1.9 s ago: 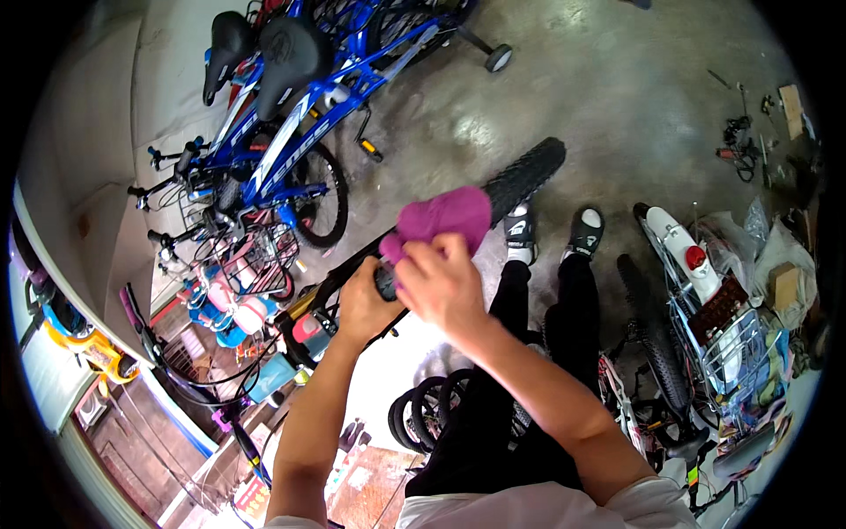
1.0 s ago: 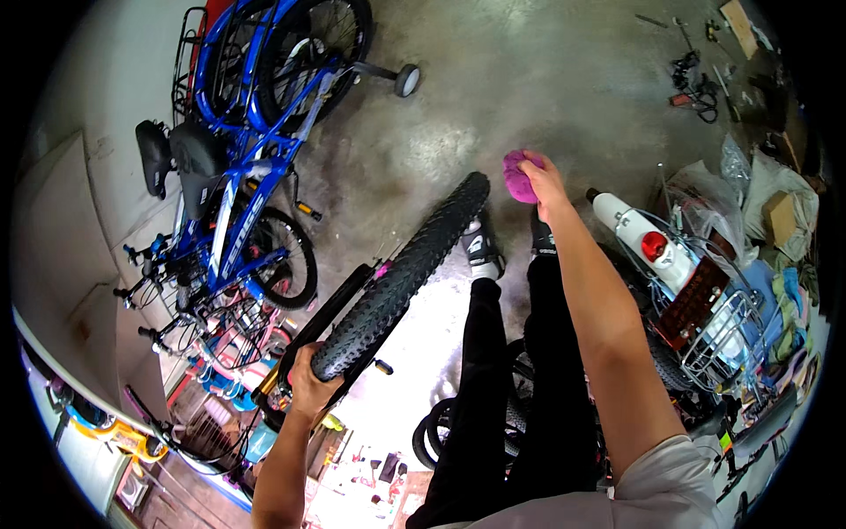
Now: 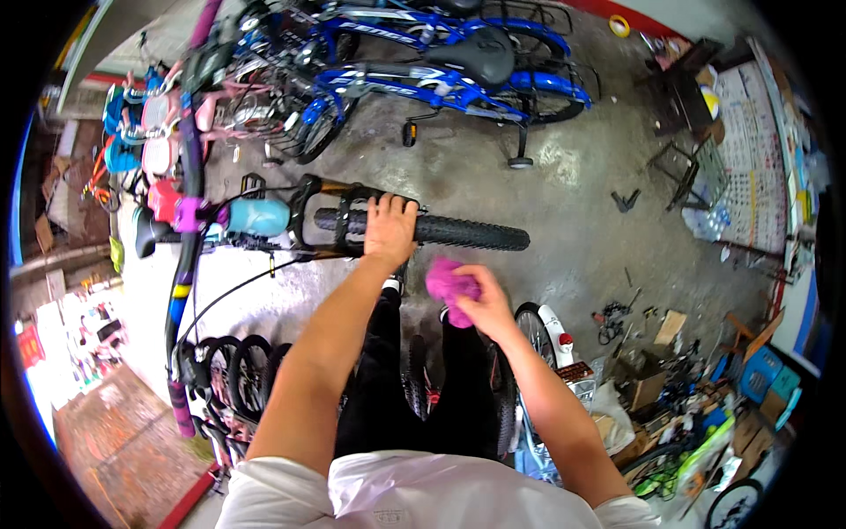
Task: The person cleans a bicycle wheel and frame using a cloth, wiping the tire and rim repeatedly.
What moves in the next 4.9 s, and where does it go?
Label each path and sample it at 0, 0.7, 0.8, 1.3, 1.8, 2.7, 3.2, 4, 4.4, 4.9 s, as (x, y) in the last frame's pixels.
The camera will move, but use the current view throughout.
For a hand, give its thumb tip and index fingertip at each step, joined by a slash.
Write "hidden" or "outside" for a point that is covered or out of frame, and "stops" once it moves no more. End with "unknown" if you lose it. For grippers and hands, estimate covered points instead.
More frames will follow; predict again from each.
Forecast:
magenta cloth: (451, 287) (427, 321) (413, 330) (337, 354) (280, 347) (181, 354) (156, 283) (154, 227) (161, 225) (147, 232)
light blue and purple bicycle: (284, 220) (286, 189) (286, 189) (286, 189) (286, 189) (286, 189) (286, 189) (280, 217) (273, 212) (244, 215)
left hand: (410, 242)/(408, 210) (436, 336)/(429, 291) (410, 328)/(411, 295) (329, 352)/(322, 344) (266, 350)/(275, 341) (174, 355)/(181, 342) (152, 280)/(156, 274) (156, 233)/(152, 226) (167, 234)/(159, 222) (147, 232)/(145, 233)
right hand: (460, 294)/(457, 274) (431, 310)/(419, 304) (413, 310)/(404, 308) (430, 276)/(432, 272) (477, 270)/(483, 267) (220, 290)/(224, 285) (211, 279)/(214, 273) (200, 234)/(197, 212) (193, 235)/(186, 212) (172, 238)/(165, 212)

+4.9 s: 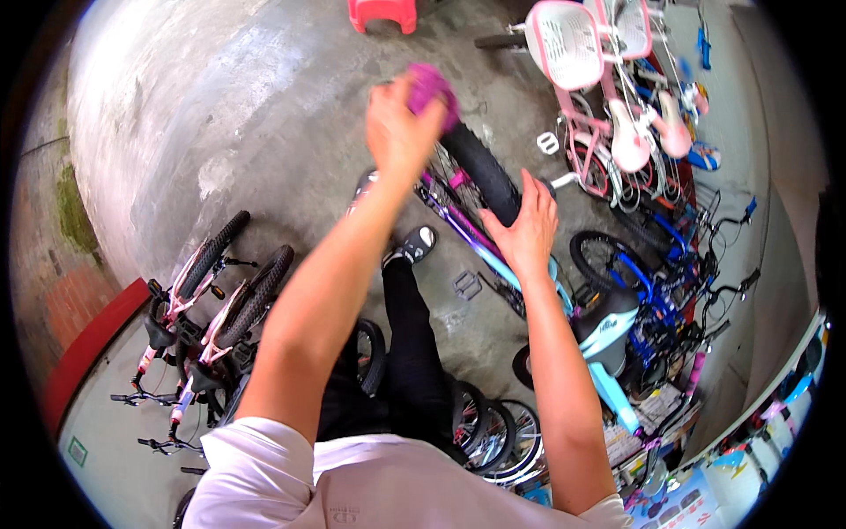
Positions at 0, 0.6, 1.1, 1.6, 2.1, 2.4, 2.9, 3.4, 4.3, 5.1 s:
magenta cloth: (431, 95) (361, 90) (406, 92) (449, 119) (416, 81) (367, 102) (418, 103) (487, 160) (414, 76) (518, 213)
light blue and purple bicycle: (535, 271) (535, 265) (540, 267) (537, 266) (542, 265) (532, 265) (527, 282) (535, 295) (528, 297) (502, 261)
left hand: (435, 100)/(414, 77) (366, 87)/(350, 83) (405, 96)/(393, 90) (447, 125)/(440, 107) (420, 86)/(409, 73) (367, 99)/(357, 99) (410, 101)/(406, 90) (474, 162)/(479, 138) (423, 70)/(416, 64) (488, 202)/(535, 206)
right hand: (485, 212)/(525, 171) (487, 194)/(511, 171) (493, 205)/(517, 181) (500, 217)/(522, 193) (507, 221)/(530, 198) (495, 215)/(517, 189) (487, 213)/(508, 187) (482, 224)/(507, 197) (451, 195)/(480, 175) (456, 220)/(482, 247)

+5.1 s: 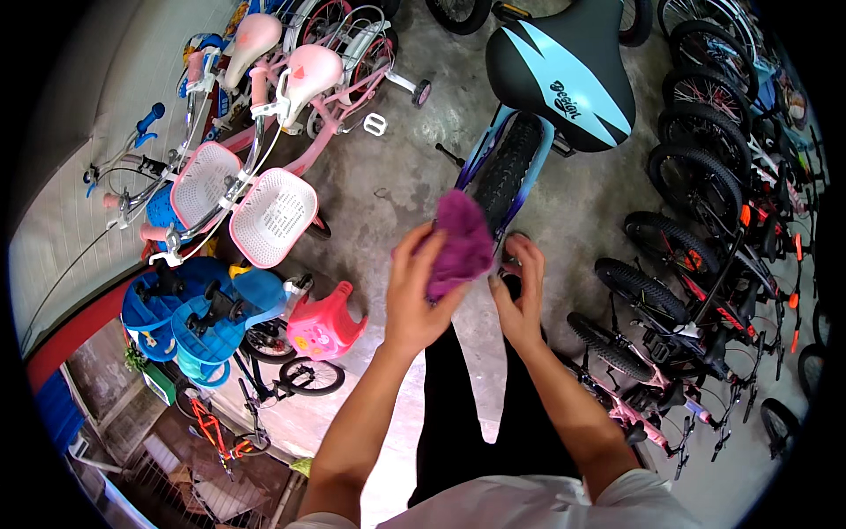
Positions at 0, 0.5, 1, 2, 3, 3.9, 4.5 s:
magenta cloth: (459, 243) (472, 216) (508, 135) (534, 175) (480, 188) (551, 254) (527, 232)
light blue and purple bicycle: (520, 139) (517, 135) (512, 121) (517, 128) (525, 124) (519, 129) (494, 117)
left hand: (461, 282)/(442, 235) (466, 237)/(460, 202) (504, 135)/(498, 106) (467, 258)/(431, 226) (471, 254)/(440, 227) (460, 262)/(434, 233) (405, 299)/(381, 272)
right hand: (492, 281)/(510, 241) (463, 253)/(473, 218) (404, 263)/(462, 213) (524, 175)/(553, 142) (489, 203)/(493, 183) (550, 268)/(556, 253) (533, 246)/(542, 228)

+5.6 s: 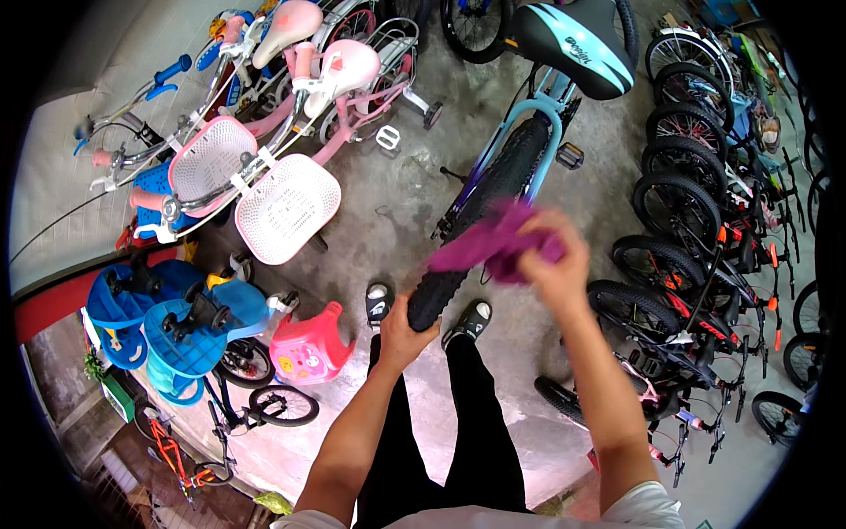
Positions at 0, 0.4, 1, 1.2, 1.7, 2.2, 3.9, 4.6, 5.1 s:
magenta cloth: (498, 243) (508, 169) (476, 240) (456, 253) (440, 272) (590, 158) (516, 218) (472, 255) (496, 128)
light blue and purple bicycle: (531, 135) (535, 137) (534, 140) (527, 137) (524, 123) (518, 122) (521, 118) stops
left hand: (438, 319)/(415, 289) (436, 326)/(412, 296) (438, 325)/(414, 291) (427, 333)/(401, 295) (490, 197)/(452, 164) (462, 237)/(431, 211) (461, 238)/(431, 210) (471, 256)/(419, 202) (469, 247)/(433, 232)
right hand: (520, 251)/(525, 231) (517, 192)/(519, 172) (480, 276)/(486, 259) (458, 290)/(462, 274) (431, 305)/(431, 284) (586, 170)/(611, 130) (527, 227)/(531, 189) (473, 255)/(485, 225) (498, 156)/(487, 135)

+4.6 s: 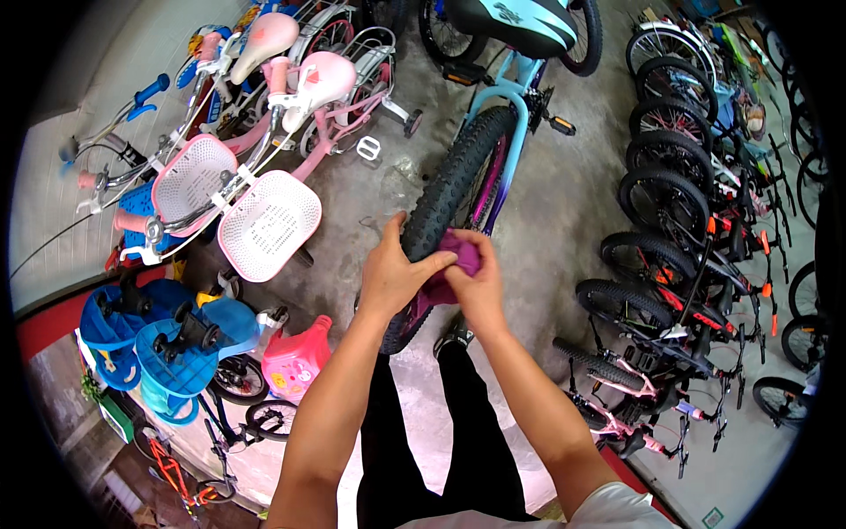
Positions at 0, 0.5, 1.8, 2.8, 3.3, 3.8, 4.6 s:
magenta cloth: (452, 264) (470, 134) (422, 211) (482, 283) (468, 138) (420, 225) (511, 147)
light blue and purple bicycle: (496, 122) (494, 117) (490, 122) (491, 121) (483, 122) (483, 122) (479, 131)
left hand: (451, 266)/(396, 213) (448, 256)/(411, 243) (441, 261)/(412, 241) (440, 251)/(416, 242) (451, 263)/(412, 227) (455, 259)/(424, 215) (443, 289)/(408, 265)
right hand: (453, 265)/(464, 233) (473, 162)/(461, 141) (435, 243)/(429, 218) (489, 277)/(487, 251) (475, 141)/(478, 128) (442, 259)/(424, 240) (510, 141)/(510, 121)

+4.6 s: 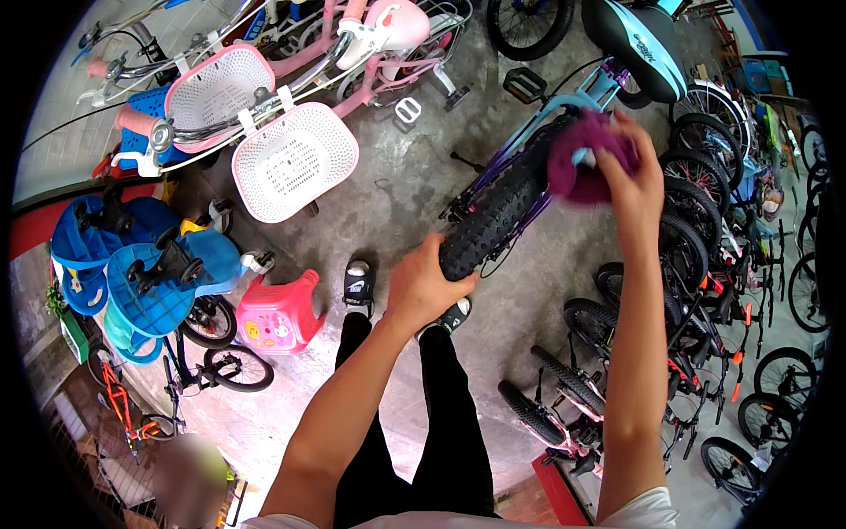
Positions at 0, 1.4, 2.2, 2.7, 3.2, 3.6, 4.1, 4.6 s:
magenta cloth: (591, 160) (613, 139) (509, 184) (591, 176) (527, 136) (456, 311) (469, 259) (595, 127)
left hand: (475, 277)/(443, 243) (436, 309)/(395, 256) (428, 292)/(403, 265) (431, 289)/(404, 260) (432, 289)/(406, 262) (430, 295)/(403, 267) (424, 328)/(380, 254) (434, 294)/(410, 259)
right hand: (592, 154)/(597, 135) (625, 140)/(638, 125) (517, 215)/(520, 193) (627, 163)/(617, 140) (525, 155)/(528, 116) (476, 310)/(455, 273) (472, 273)/(474, 236) (601, 123)/(595, 107)

